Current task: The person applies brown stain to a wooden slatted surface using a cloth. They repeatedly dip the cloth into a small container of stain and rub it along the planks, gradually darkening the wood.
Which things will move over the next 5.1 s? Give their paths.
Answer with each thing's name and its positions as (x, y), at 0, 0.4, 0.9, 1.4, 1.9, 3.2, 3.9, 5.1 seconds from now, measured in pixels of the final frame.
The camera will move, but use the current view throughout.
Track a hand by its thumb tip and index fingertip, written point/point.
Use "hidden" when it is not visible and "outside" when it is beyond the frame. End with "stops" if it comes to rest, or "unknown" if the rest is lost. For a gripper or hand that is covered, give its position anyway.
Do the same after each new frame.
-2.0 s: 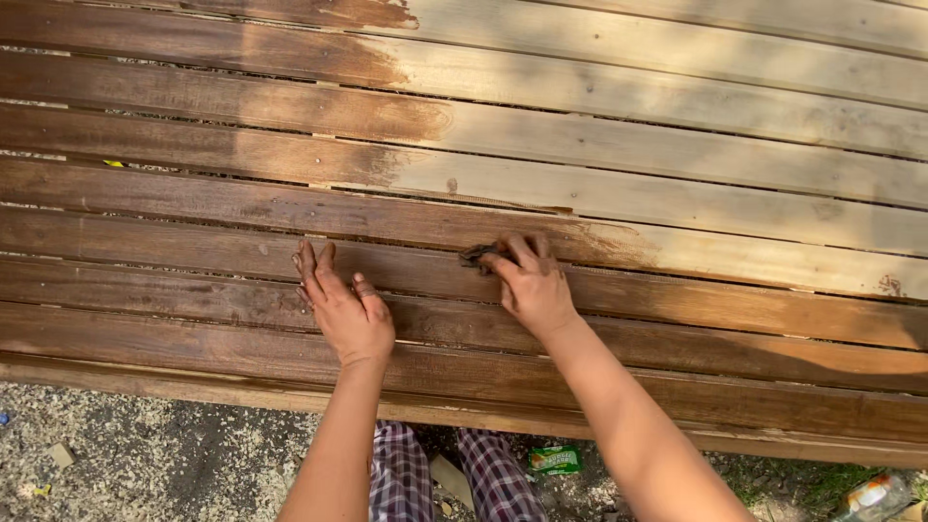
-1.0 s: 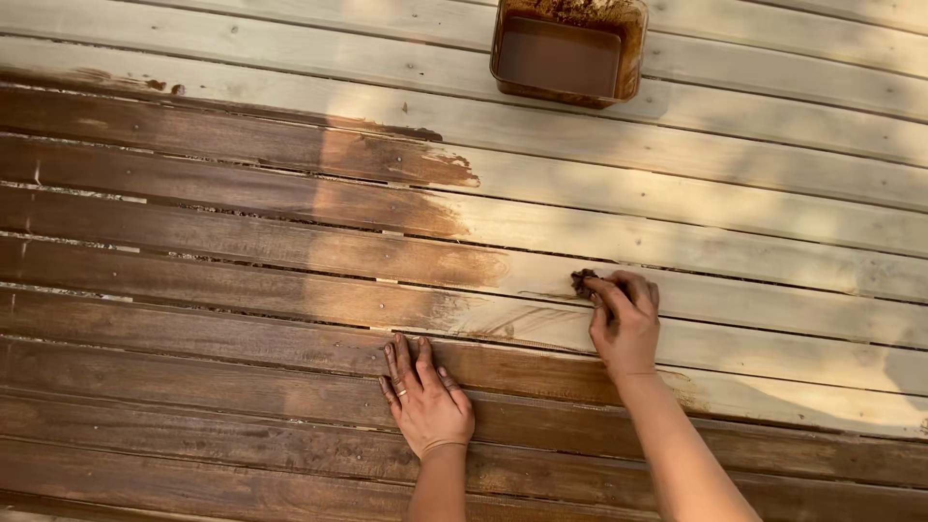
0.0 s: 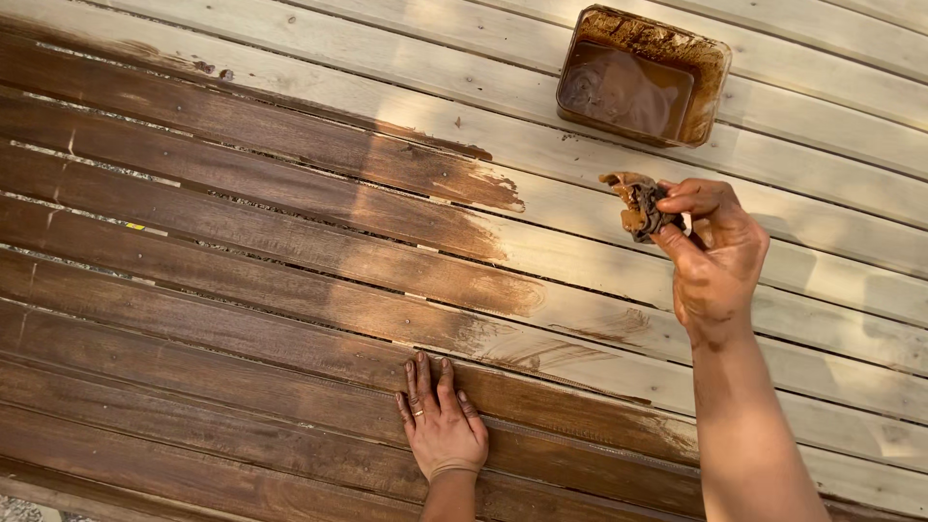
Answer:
stain-soaked brown cloth: (642, 206) (543, 359) (682, 382) (506, 365) (620, 371) (910, 465) (868, 500) (799, 448)
left hand: (459, 393)/(443, 355) (455, 388)/(438, 353) (451, 386)/(426, 351) (446, 386)/(423, 352) (443, 385)/(420, 353) (426, 382)/(405, 347) (563, 420)/(526, 387) (565, 423)/(531, 388)
right hand: (650, 234)/(662, 214) (552, 373)/(546, 355) (686, 396)/(690, 382) (545, 398)/(529, 373) (611, 397)/(620, 383) (884, 471)/(890, 462) (837, 482)/(837, 472) (789, 449)/(804, 440)

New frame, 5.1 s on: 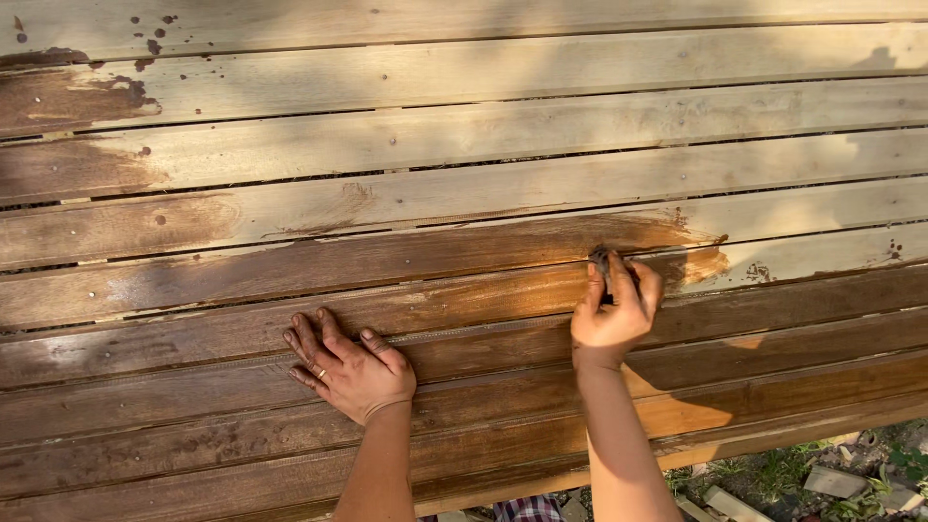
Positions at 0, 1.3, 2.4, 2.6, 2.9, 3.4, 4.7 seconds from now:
stain-soaked brown cloth: (602, 265) (587, 289) (560, 298) (480, 298) (708, 261) (373, 285) (270, 276)
left hand: (360, 331)/(316, 308) (354, 328)/(311, 309) (362, 331)/(321, 309) (364, 332)/(323, 309) (370, 332)/(327, 306) (341, 371)/(314, 341) (66, 325)/(38, 297)
right hand: (594, 270)/(604, 256) (603, 316)/(595, 292) (559, 329)/(550, 311) (506, 320)/(484, 303) (697, 264)/(703, 255) (415, 308)/(384, 288) (276, 293)/(276, 277)

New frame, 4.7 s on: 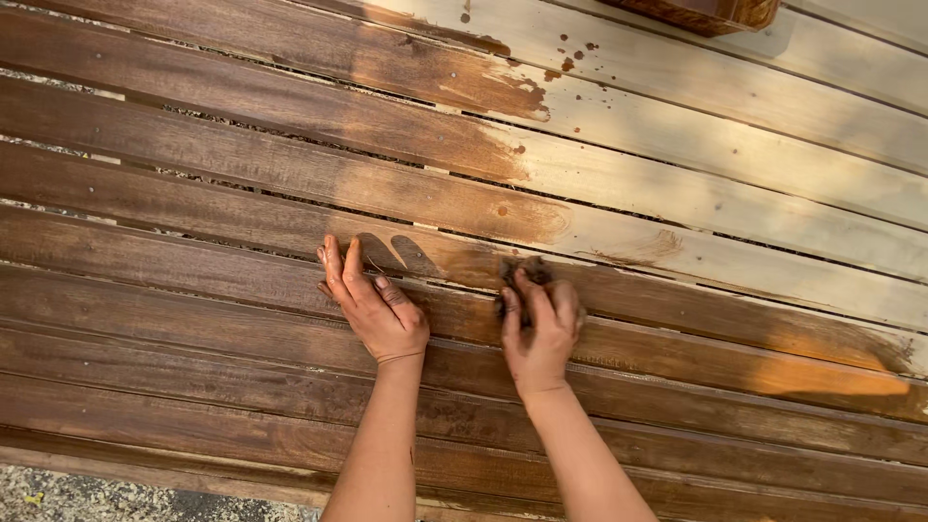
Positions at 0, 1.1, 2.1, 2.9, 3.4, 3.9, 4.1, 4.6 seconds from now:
stain-soaked brown cloth: (523, 278) (611, 229) (745, 233) outside (787, 256) (611, 195) (694, 241) (677, 277)
left hand: (376, 274)/(350, 238) (391, 261)/(356, 222) (470, 175)/(433, 126) (478, 184)/(446, 139) (469, 181)/(438, 131) (460, 173)/(432, 122) (453, 172)/(427, 122) (455, 220)/(418, 181)
right hand: (523, 296)/(529, 281) (619, 245)/(619, 232) (747, 235)/(755, 220) outside (812, 272)/(812, 260) (620, 231)/(628, 207) (694, 283)/(701, 252) (674, 321)/(689, 285)

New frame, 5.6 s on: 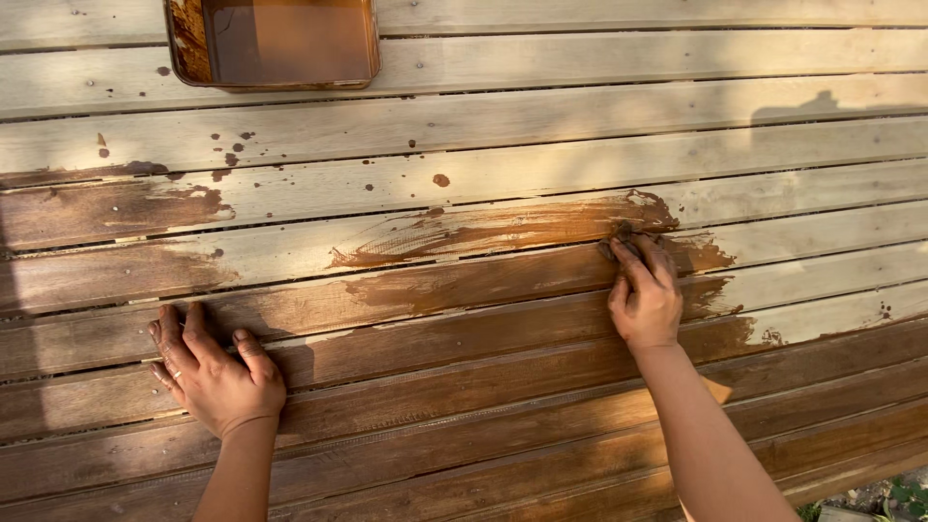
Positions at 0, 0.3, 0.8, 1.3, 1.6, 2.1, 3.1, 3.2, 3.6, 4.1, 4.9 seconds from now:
stain-soaked brown cloth: (624, 242) (512, 252) (623, 215) (253, 220) (566, 187) (263, 191) (330, 215) (455, 208) (303, 213) (385, 241) (374, 318)
left hand: (240, 330)/(195, 303) (246, 334)/(197, 307) (243, 335)/(202, 314) (252, 332)/(207, 309) (255, 338)/(210, 310) (260, 335)/(214, 305) (210, 344)/(163, 318) (176, 338)/(114, 314) (165, 324)/(104, 302) stops
right hand: (615, 279)/(603, 246) (498, 278)/(497, 261) (590, 247)/(594, 210) (262, 291)/(245, 243) (547, 221)/(552, 175) (269, 257)/(250, 196) (346, 265)/(311, 230) (442, 252)/(425, 209) (316, 281)/(276, 226) (398, 276)/(351, 257) (369, 376)/(335, 340)

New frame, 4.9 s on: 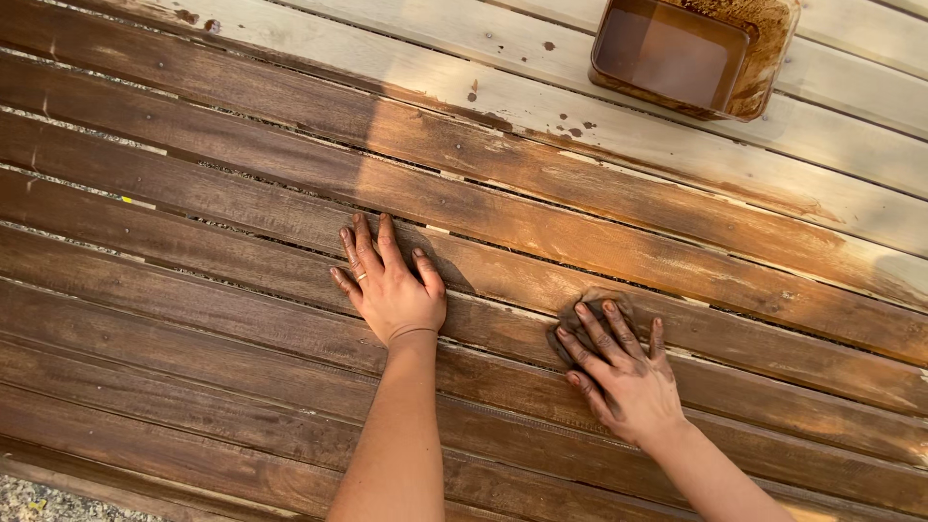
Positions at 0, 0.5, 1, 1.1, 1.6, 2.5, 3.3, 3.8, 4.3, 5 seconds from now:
stain-soaked brown cloth: (594, 323) (602, 312) (684, 60) (675, 68) (662, 184) (700, 355) (536, 357) (583, 357) (402, 242) (510, 275)
left hand: (415, 252)/(381, 213) (410, 251)/(380, 211) (411, 255)/(384, 216) (411, 256)/(384, 216) (416, 254)/(388, 213) (404, 345)/(372, 311) (399, 347)/(368, 316) (404, 349)/(371, 315) (399, 351)/(367, 316) (393, 355)/(363, 320)
right hand: (565, 371)/(550, 327) (598, 356)/(572, 323) (698, 78)/(691, 44) (691, 78)/(677, 48) (675, 207)/(665, 185) (684, 369)/(682, 347) (521, 369)/(509, 352) (578, 376)/(566, 365) (425, 273)/(399, 243) (523, 314)/(511, 277)

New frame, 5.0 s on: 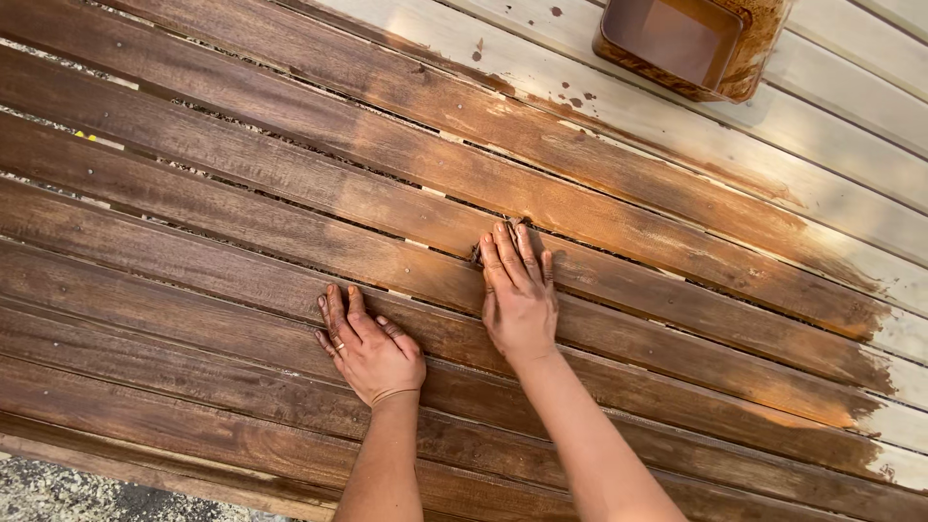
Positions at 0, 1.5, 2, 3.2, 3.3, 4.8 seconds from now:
stain-soaked brown cloth: (499, 245) (611, 311) (635, 292) (676, 38) (696, 32) (411, 72)
left hand: (378, 320)/(349, 284) (366, 317)/(334, 286) (368, 309)/(337, 276) (472, 205)/(423, 171) (474, 206)/(424, 172) (482, 206)/(423, 173)
right hand: (510, 285)/(501, 246) (609, 343)/(595, 310) (613, 325)/(615, 292) (687, 63)/(668, 39) (695, 71)/(683, 39) (426, 87)/(423, 79)

